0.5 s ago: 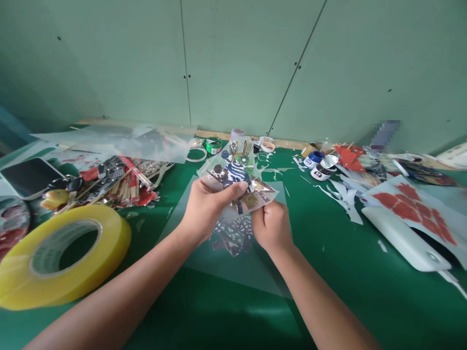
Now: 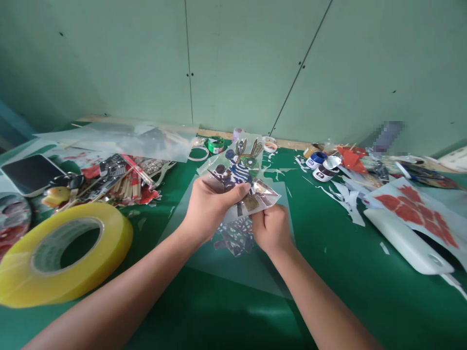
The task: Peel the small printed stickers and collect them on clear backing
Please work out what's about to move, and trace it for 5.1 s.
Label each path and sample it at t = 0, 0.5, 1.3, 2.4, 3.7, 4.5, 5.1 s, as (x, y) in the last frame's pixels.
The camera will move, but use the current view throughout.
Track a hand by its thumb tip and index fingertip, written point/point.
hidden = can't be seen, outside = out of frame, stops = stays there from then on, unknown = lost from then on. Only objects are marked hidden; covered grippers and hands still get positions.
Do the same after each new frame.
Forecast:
clear sheet with printed stickers: (240, 177) (252, 182) (250, 201) (255, 197) (254, 199) (244, 192) (240, 198)
slim pink craft knife: hidden hidden hidden hidden hidden (302, 183) (278, 183)
left hand: (254, 186)/(240, 193) (251, 179)/(247, 180) (254, 203)/(236, 202) (254, 186)/(240, 196) (258, 192)/(223, 206) (247, 186)/(221, 198) (251, 193)/(241, 199)
right hand: (255, 202)/(244, 207) (262, 201)/(250, 202) (248, 212)/(239, 208) (251, 208)/(241, 209) (253, 209)/(246, 210) (283, 185)/(273, 181) (257, 188)/(251, 183)

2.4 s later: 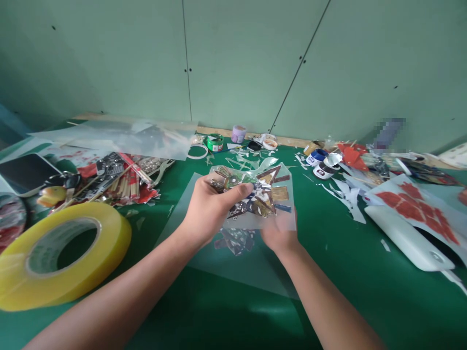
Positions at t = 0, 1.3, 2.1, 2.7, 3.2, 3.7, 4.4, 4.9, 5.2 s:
clear sheet with printed stickers: (255, 195) (254, 198) (243, 191) (240, 196) (235, 193) (231, 189) (233, 187) (238, 196) (241, 194)
slim pink craft knife: hidden hidden (303, 181) (278, 181) (265, 184) (252, 191) (253, 189) (277, 183) (283, 198)
left hand: (254, 184)/(240, 195) (258, 190)/(222, 205) (247, 185)/(221, 197) (251, 191)/(241, 197) (239, 186)/(239, 186) (242, 178)/(235, 184) (247, 187)/(235, 185) (246, 183)/(238, 187) (245, 181)/(237, 186)
right hand: (251, 206)/(241, 208) (253, 208)/(245, 209) (283, 183)/(273, 179) (257, 186)/(251, 181) (252, 188)/(241, 187) (249, 191)/(245, 200) (252, 189)/(250, 200) (255, 185)/(258, 191) (272, 180)/(260, 188)

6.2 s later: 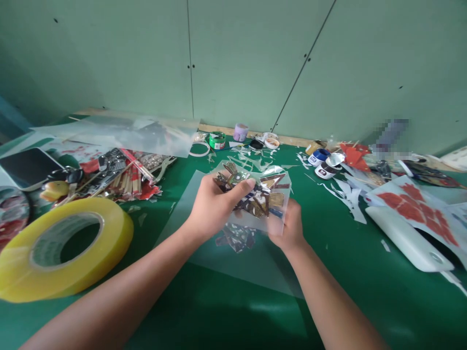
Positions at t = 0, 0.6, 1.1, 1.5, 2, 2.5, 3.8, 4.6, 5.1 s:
left hand: (257, 181)/(231, 199) (259, 190)/(239, 206) (260, 191)/(242, 206) (258, 191)/(239, 205) (257, 190)/(234, 205) (258, 191)/(235, 204) (255, 184)/(230, 199) (255, 186)/(231, 205) (256, 185)/(232, 205)

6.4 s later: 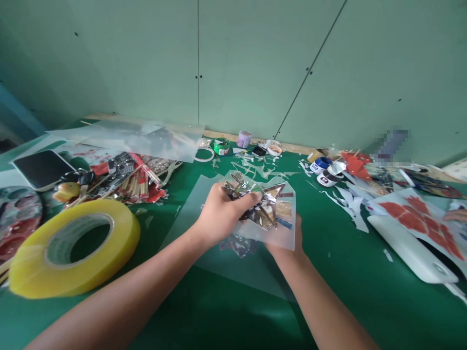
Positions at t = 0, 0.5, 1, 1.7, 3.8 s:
left hand: (263, 193)/(243, 210) (265, 195)/(244, 215) (263, 193)/(244, 210) (262, 192)/(245, 206) (257, 187)/(234, 206)
right hand: (258, 211)/(261, 222) (260, 211)/(263, 227) (258, 212)/(255, 221) (253, 213)/(255, 223) (255, 209)/(249, 215)

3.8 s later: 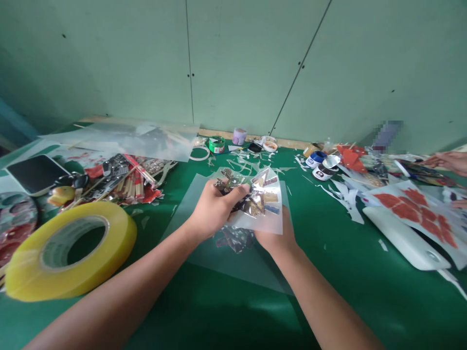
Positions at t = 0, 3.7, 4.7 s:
left hand: (250, 184)/(228, 203) (251, 181)/(231, 203) (247, 181)/(237, 197)

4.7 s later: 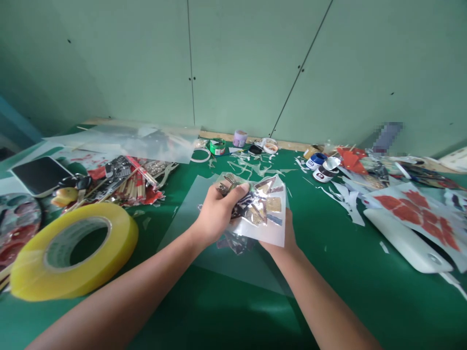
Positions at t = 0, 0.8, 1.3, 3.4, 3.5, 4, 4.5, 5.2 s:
clear sheet with printed stickers: (250, 206) (222, 195) (230, 195) (255, 202) (254, 202) (221, 196) (218, 194) (225, 192)
left hand: (247, 183)/(237, 199) (242, 199)/(231, 204) (237, 192)/(238, 201) (250, 185)/(243, 204) (247, 183)/(245, 198) (234, 190)/(228, 198) stops
right hand: (248, 209)/(241, 211) (251, 199)/(243, 194) (252, 197)/(246, 188) unknown

